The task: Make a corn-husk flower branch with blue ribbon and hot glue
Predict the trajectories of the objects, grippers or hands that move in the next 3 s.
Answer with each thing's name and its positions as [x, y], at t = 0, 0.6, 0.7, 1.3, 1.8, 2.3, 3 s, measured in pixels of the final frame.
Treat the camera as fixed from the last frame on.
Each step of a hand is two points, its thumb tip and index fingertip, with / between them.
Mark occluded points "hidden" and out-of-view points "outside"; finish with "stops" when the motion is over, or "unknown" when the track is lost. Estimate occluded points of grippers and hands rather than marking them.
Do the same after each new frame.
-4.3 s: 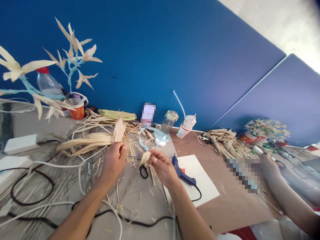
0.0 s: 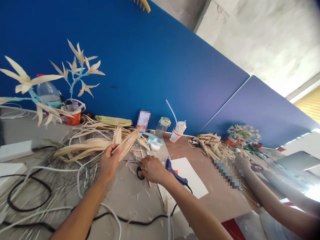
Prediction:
broad dried corn husk: [126, 144] [132, 152] [130, 153] [130, 156] [131, 154] [131, 153] [133, 155]
left hand: [122, 147]/[120, 146] [126, 149]/[126, 152] [125, 148]/[126, 150] [118, 147]/[121, 151] [118, 147]/[122, 148] [118, 148]/[123, 148] [126, 149]/[131, 150]
right hand: [142, 172]/[141, 165] [134, 148]/[135, 148] [134, 149]/[135, 148] [134, 156]/[134, 157] [137, 154]/[135, 154] [137, 158]/[138, 156] [141, 158]/[138, 156]

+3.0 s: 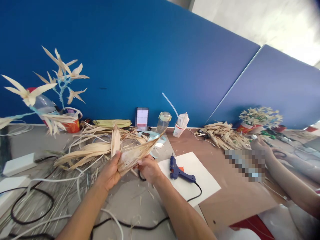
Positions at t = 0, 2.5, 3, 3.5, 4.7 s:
broad dried corn husk: [131, 157] [117, 148] [121, 148] [121, 147] [124, 148]
black-handled scissors: [142, 174] [152, 146] [160, 140] [149, 148] [150, 159]
left hand: [124, 152]/[130, 151] [107, 149]/[108, 150] [108, 149]/[110, 152] [110, 149]/[111, 151] [114, 150]/[113, 151]
right hand: [138, 160]/[134, 158] [160, 152]/[155, 143] [163, 166]/[152, 135] [142, 164]/[144, 148] [152, 150]/[147, 148]

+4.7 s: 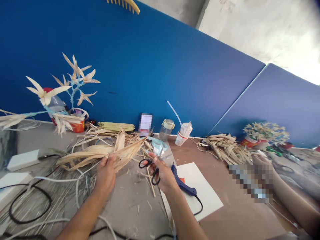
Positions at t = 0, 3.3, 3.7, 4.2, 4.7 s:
black-handled scissors: [151, 166] [140, 175] stops
right hand: [154, 157]/[150, 154] [136, 181]/[131, 174] [136, 181]/[130, 175] [135, 181]/[130, 177] [135, 181]/[132, 177]

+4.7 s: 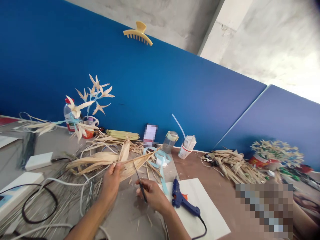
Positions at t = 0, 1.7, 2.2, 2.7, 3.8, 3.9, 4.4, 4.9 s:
broad dried corn husk: [131, 167] [137, 174] [139, 181] [137, 177] [135, 176] [131, 173] [138, 180] [138, 179]
black-handled scissors: [141, 185] [156, 170] [154, 172] [150, 176] stops
left hand: [121, 162]/[124, 166] [133, 165]/[137, 165] [138, 173]/[141, 171] unknown
right hand: [138, 191]/[134, 187] [148, 175]/[151, 166] [145, 179]/[150, 169] [141, 179]/[147, 170] [147, 179]/[149, 170] [146, 180]/[149, 169] [143, 182]/[147, 172] [144, 181]/[148, 172]

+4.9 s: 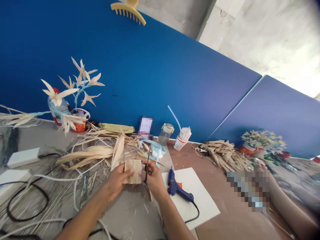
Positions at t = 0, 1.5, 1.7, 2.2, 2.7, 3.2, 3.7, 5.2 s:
broad dried corn husk: [133, 171] [136, 169] [137, 167] [136, 168] [135, 169] [136, 169] [137, 169] [134, 164]
black-handled scissors: [147, 167] [151, 165] [152, 165] [151, 166] [149, 166] [150, 166] [151, 165] [154, 165]
left hand: [137, 169]/[137, 164] [138, 171]/[135, 163] [137, 171]/[136, 167] [137, 168]/[135, 170] [136, 168]/[135, 167] [137, 171]/[137, 167] [139, 173]/[138, 169] [134, 167]/[133, 164]
right hand: [139, 173]/[143, 164] [144, 167]/[148, 161] [145, 167]/[149, 161] [143, 169]/[147, 162] [143, 170]/[145, 162] [144, 168]/[147, 162] [145, 168]/[148, 162] [146, 168]/[151, 159]

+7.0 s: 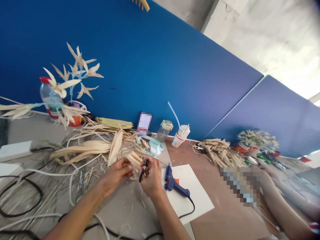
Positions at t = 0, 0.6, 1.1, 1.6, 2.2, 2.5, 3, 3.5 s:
broad dried corn husk: [134, 162] [134, 168] [131, 167] [130, 168] [134, 169] [134, 169] [131, 156] [135, 154]
black-handled scissors: [143, 169] [139, 168] [135, 172] [134, 176] [154, 159] [149, 159] [151, 159] [147, 162]
left hand: [136, 166]/[135, 162] [138, 165]/[134, 169] [135, 171]/[133, 175] [137, 174]/[134, 177] [130, 167]/[131, 165] [132, 164]/[132, 158] [124, 159]/[126, 153] [129, 158]/[127, 156]
right hand: [142, 168]/[143, 157] [135, 170]/[140, 154] [136, 179]/[132, 166] [136, 182]/[130, 170] [151, 160]/[153, 153] [147, 162]/[148, 154] [147, 160]/[150, 153] [142, 166]/[142, 160]

